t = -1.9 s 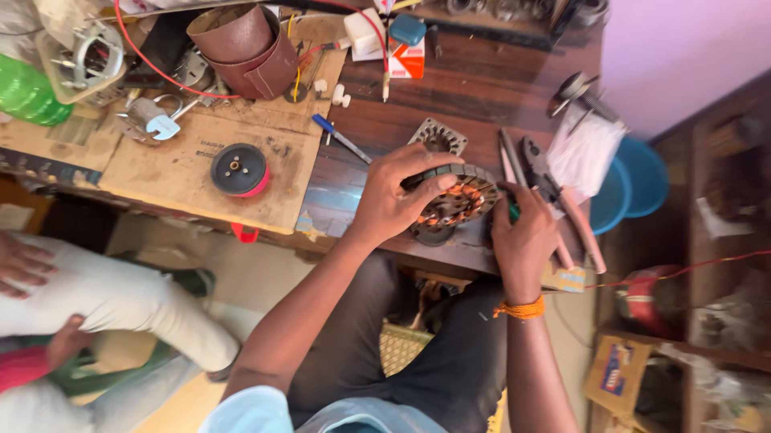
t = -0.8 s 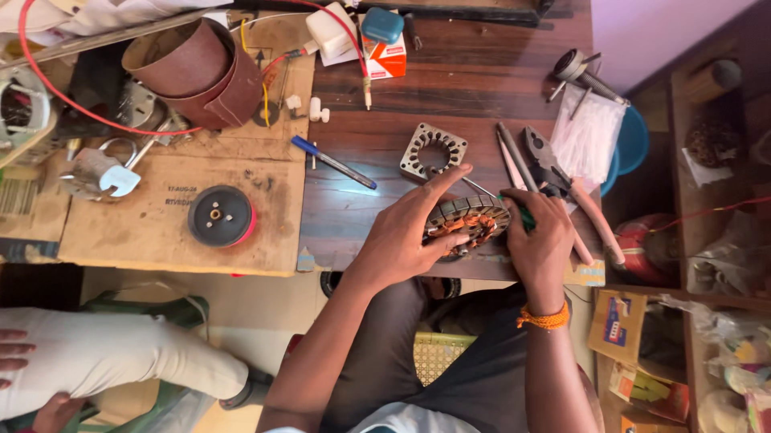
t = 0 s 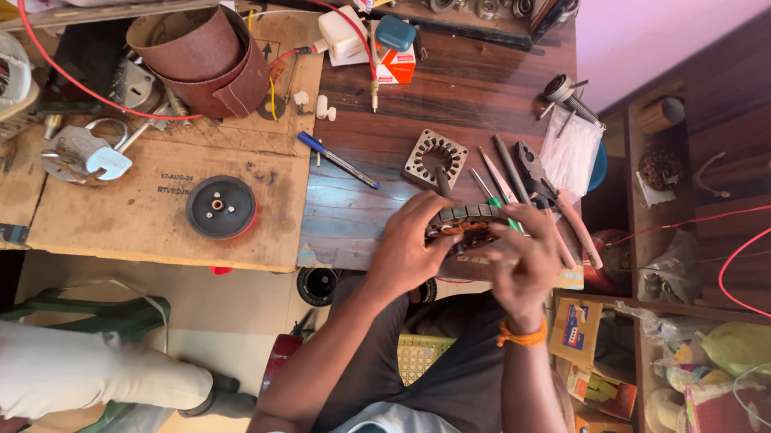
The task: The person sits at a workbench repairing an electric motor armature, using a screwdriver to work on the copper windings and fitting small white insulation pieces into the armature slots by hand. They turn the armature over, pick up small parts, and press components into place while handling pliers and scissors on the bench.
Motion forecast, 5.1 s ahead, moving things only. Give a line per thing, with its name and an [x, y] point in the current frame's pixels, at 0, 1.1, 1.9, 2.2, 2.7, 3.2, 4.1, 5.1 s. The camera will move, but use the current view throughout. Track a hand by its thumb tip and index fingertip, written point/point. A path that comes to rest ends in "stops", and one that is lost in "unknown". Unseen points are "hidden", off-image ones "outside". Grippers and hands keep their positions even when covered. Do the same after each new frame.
motor armature with copper windings: [465, 227] [452, 221] [452, 223] [441, 221] [452, 228] [455, 234] [458, 239] [450, 236]
green-handled screwdriver: [496, 202] [496, 202] [496, 202] [496, 202] [508, 209] [601, 233] [513, 270] [513, 236]
left hand: [458, 235]/[453, 205] [449, 222]/[447, 181] [454, 227]/[436, 179] [436, 223]/[403, 177] [446, 236]/[450, 200] [460, 248]/[457, 205] [466, 253]/[462, 220] [462, 248]/[457, 214]
right hand: [486, 244]/[497, 226] [461, 218]/[470, 209] [458, 218]/[476, 203] [475, 224]/[490, 205] [494, 223]/[506, 195] [610, 227]/[619, 218] [513, 268]/[533, 252] [488, 246]/[568, 189]

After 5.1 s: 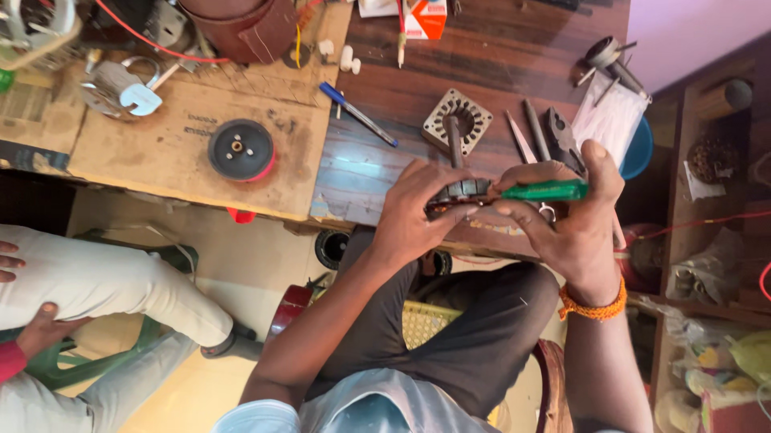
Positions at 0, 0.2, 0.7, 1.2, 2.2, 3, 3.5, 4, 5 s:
motor armature with copper windings: [463, 196] [470, 195] [469, 189] [465, 189] [454, 180] [417, 145] [417, 145] hidden hidden
green-handled screwdriver: [524, 192] [535, 211] [588, 197] [537, 205] [489, 171] [465, 173] [466, 150] [466, 150] hidden
left hand: [473, 210]/[471, 172] [473, 211]/[477, 171] [473, 207]/[472, 166] [468, 206]/[467, 165] [445, 179]/[451, 146] [424, 278]/[436, 269] [422, 332]/[428, 332] [495, 369]/[507, 372] [493, 353]/[495, 355]
right hand: [499, 206]/[588, 142] [506, 211]/[581, 173] [568, 191]/[669, 162] [506, 203]/[551, 182] [498, 173]/[528, 133] [504, 165]/[510, 153] outside outside outside

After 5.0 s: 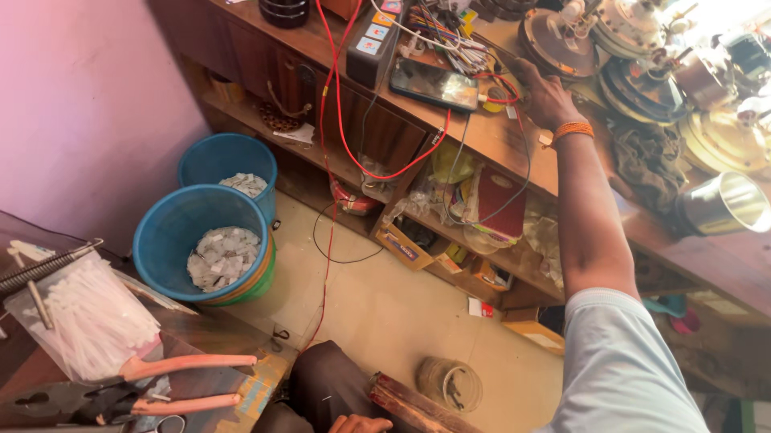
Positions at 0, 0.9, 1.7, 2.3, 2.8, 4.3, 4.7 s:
steel cup: [723, 206] [723, 206] outside outside stops
dark cloth rag: [648, 166] [687, 169] [693, 189] stops
large crumpled clear plastic bag: [542, 243] [542, 243] [542, 243] [542, 243] [542, 243] [542, 243] [562, 253]
left hand: [383, 423]/[387, 419] [369, 432]/[374, 422] [333, 430]/[335, 420] [343, 427]/[344, 419] [336, 428]/[337, 420] outside outside/[313, 431]
right hand: [523, 102]/[515, 49] [650, 180]/[667, 164] [764, 251]/outside [596, 127]/[585, 114] [593, 123]/[584, 108] [597, 263]/[608, 263] [545, 264]/[547, 241]

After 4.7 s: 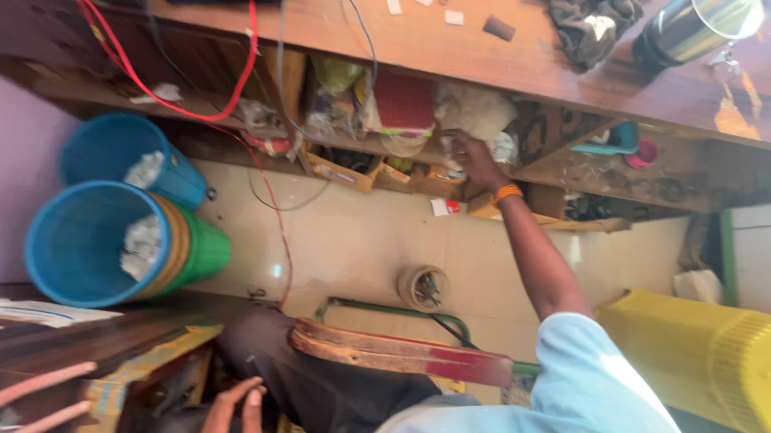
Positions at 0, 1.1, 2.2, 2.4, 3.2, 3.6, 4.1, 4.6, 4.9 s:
left hand: [255, 385]/[256, 375] [298, 380]/[298, 369] [304, 369]/[301, 359] [312, 347]/[305, 339] outside outside outside outside outside
right hand: [456, 142]/[453, 116] [477, 125]/[470, 112] [496, 134]/[505, 128] [425, 135]/[431, 128] unknown

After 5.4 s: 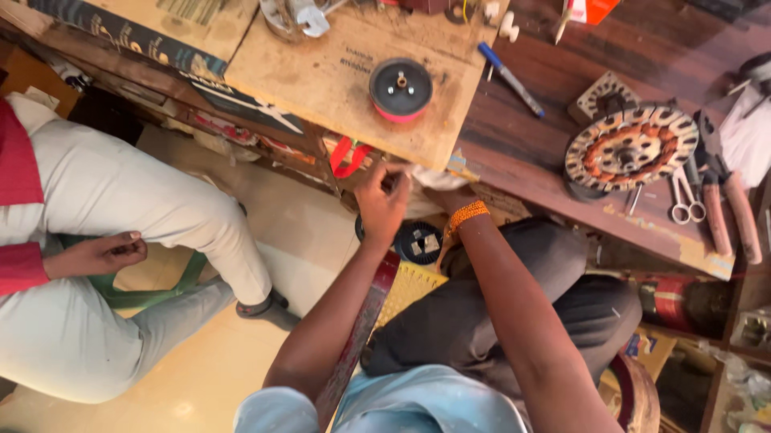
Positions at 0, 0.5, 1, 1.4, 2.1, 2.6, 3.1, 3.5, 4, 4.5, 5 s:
bunch of white insulation pieces: hidden hidden hidden hidden hidden hidden hidden hidden [514, 136] [516, 108] [516, 108]
small translucent plastic bag: [434, 178] [453, 200] [446, 200] [452, 191] [469, 199] [464, 206] [466, 202] [475, 194] [475, 190] hidden hidden
left hand: [409, 174]/[407, 169] [438, 184]/[438, 179] [431, 185]/[426, 177] [432, 189]/[428, 181] [455, 212]/[455, 205] [459, 214]/[459, 207] [454, 267]/[466, 250] [459, 254]/[479, 219] [463, 168]/[459, 158] [467, 167]/[466, 154] [461, 177]/[461, 160]
right hand: [409, 162]/[410, 140] [465, 129]/[474, 112] [459, 127]/[468, 111] [468, 127]/[476, 111] [472, 138]/[479, 122] [475, 135]/[482, 119] [482, 132]/[487, 117] [488, 171]/[489, 158] [517, 144]/[520, 143] [532, 105]/[543, 55] [551, 135]/[540, 110]

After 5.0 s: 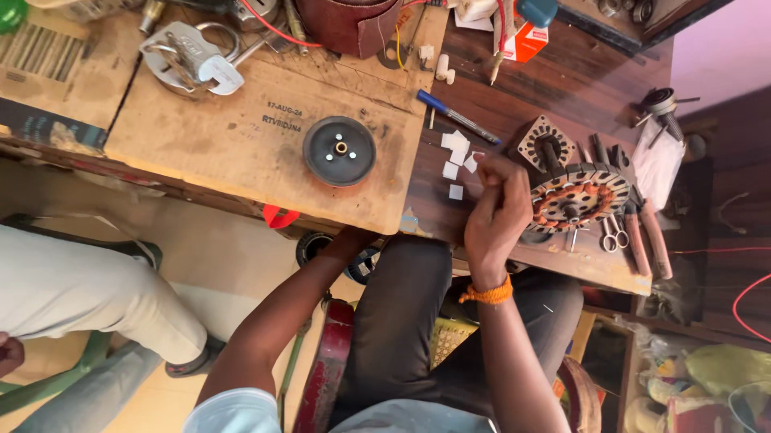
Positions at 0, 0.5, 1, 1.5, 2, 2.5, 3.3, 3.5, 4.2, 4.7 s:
steel scissors: [608, 219] [608, 219] [608, 219] [615, 213] [606, 258] [585, 325] [568, 324] [569, 327] [583, 331] [568, 326]
single white insulation square: [455, 191] [446, 235] [468, 316] [498, 300] [602, 282] [592, 293] [575, 292] [579, 291] [594, 292] [582, 292]
left hand: [402, 205]/[400, 186] [348, 247]/[363, 230] [465, 321]/[468, 313] [497, 305]/[499, 281] [596, 291]/[606, 270] [593, 289]/[592, 284] [582, 287]/[575, 287] [583, 284]/[578, 280] [593, 291]/[594, 283] [584, 289]/[580, 282]
right hand: [495, 186]/[484, 164] [451, 251]/[456, 236] [478, 319]/[481, 314] [608, 251]/[634, 227] [608, 300]/[652, 264] [553, 370]/[533, 330] [546, 390]/[525, 348] [542, 386]/[529, 357] [556, 396]/[529, 345] [537, 391]/[521, 341]

